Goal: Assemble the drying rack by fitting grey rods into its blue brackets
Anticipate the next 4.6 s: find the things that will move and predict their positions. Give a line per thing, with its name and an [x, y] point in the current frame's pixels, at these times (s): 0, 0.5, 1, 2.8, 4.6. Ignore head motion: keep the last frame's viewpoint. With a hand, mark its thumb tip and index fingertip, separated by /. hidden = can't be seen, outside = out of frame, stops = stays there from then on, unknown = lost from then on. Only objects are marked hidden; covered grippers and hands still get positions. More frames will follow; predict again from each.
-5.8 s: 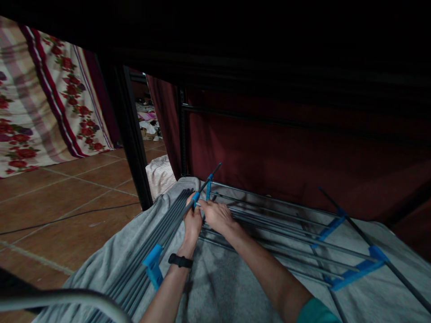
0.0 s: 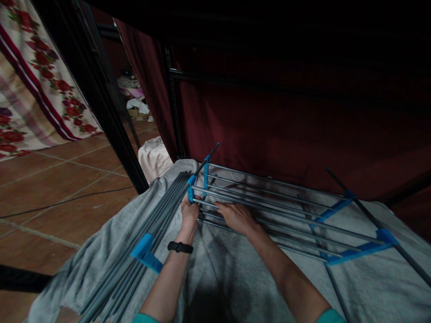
grey drying rack with blue brackets: [263, 222] [262, 221] [261, 221] [253, 217] [261, 202]
right hand: [219, 212]/[213, 205] [213, 209]/[215, 209] [221, 227]/[217, 215] [337, 256]/[336, 250] [317, 262]/[316, 248]

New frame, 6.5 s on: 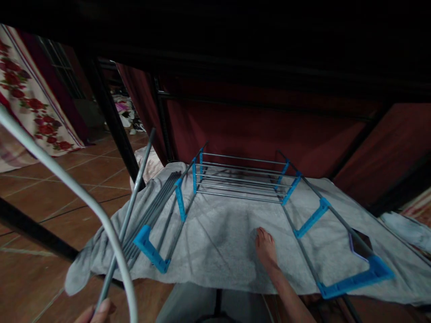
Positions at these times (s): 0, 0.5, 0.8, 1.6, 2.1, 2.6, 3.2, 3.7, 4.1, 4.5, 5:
grey metal rod: hidden hidden [238, 240] [224, 226] [229, 232] [244, 232] [243, 232] [239, 230] [236, 230] [228, 229] [226, 228]
right hand: [259, 239]/[255, 230] [260, 226]/[260, 224] [270, 217]/[269, 217] [267, 219]/[269, 221] [272, 231]/[274, 234] [283, 238]/[284, 237] [277, 237]/[279, 236] [277, 237]/[278, 238] [278, 236]/[278, 236] [277, 231]/[278, 233] [279, 230]/[280, 230]

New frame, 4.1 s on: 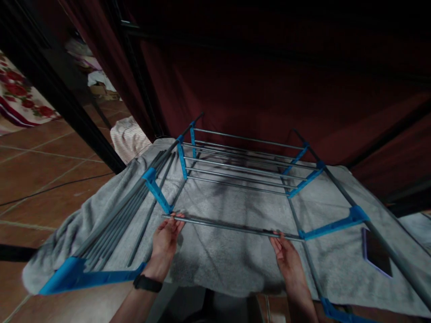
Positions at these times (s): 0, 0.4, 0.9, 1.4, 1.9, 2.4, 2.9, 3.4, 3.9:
grey metal rod: [230, 227] [223, 225] [221, 226] [221, 227] [224, 228] [229, 230] [233, 231] [232, 231] [227, 225]
right hand: [280, 240]/[280, 238] [281, 236]/[281, 237] [284, 235]/[284, 235] [285, 234]/[284, 234] [284, 236]/[282, 235] [282, 237]/[282, 236] [281, 240]/[281, 238] [281, 238]/[281, 238] [271, 250]/[271, 245]

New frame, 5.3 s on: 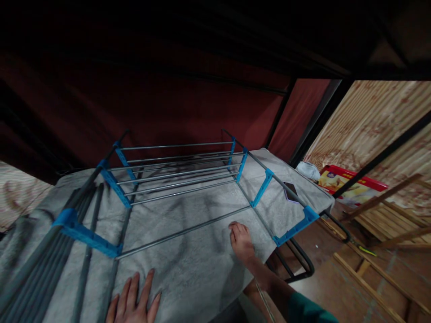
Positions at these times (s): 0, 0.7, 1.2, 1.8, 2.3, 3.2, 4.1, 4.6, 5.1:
right hand: [234, 232]/[228, 229] [235, 233]/[229, 230] [234, 233]/[229, 230] [234, 232]/[230, 229] [236, 220]/[233, 220] [238, 203]/[241, 206] [239, 208]/[241, 208] stops

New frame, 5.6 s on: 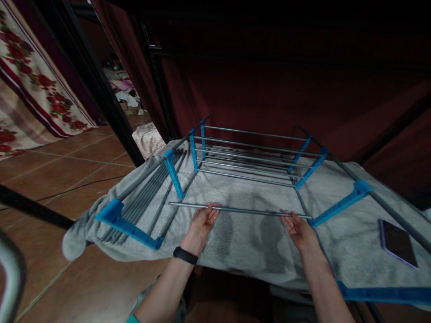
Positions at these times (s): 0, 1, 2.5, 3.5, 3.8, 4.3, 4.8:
grey metal rod: [239, 211] [224, 205] [182, 157] [228, 205] [222, 209] stops
left hand: [212, 207]/[209, 204] [217, 206]/[217, 203] [248, 204]/[250, 200] [217, 208]/[218, 208] [209, 211]/[209, 210] stops
right hand: [290, 214]/[291, 214] [297, 214]/[301, 215] [263, 218]/[262, 219] [277, 207]/[276, 204] [286, 206]/[286, 206] [291, 210]/[294, 213] [291, 212]/[294, 214]

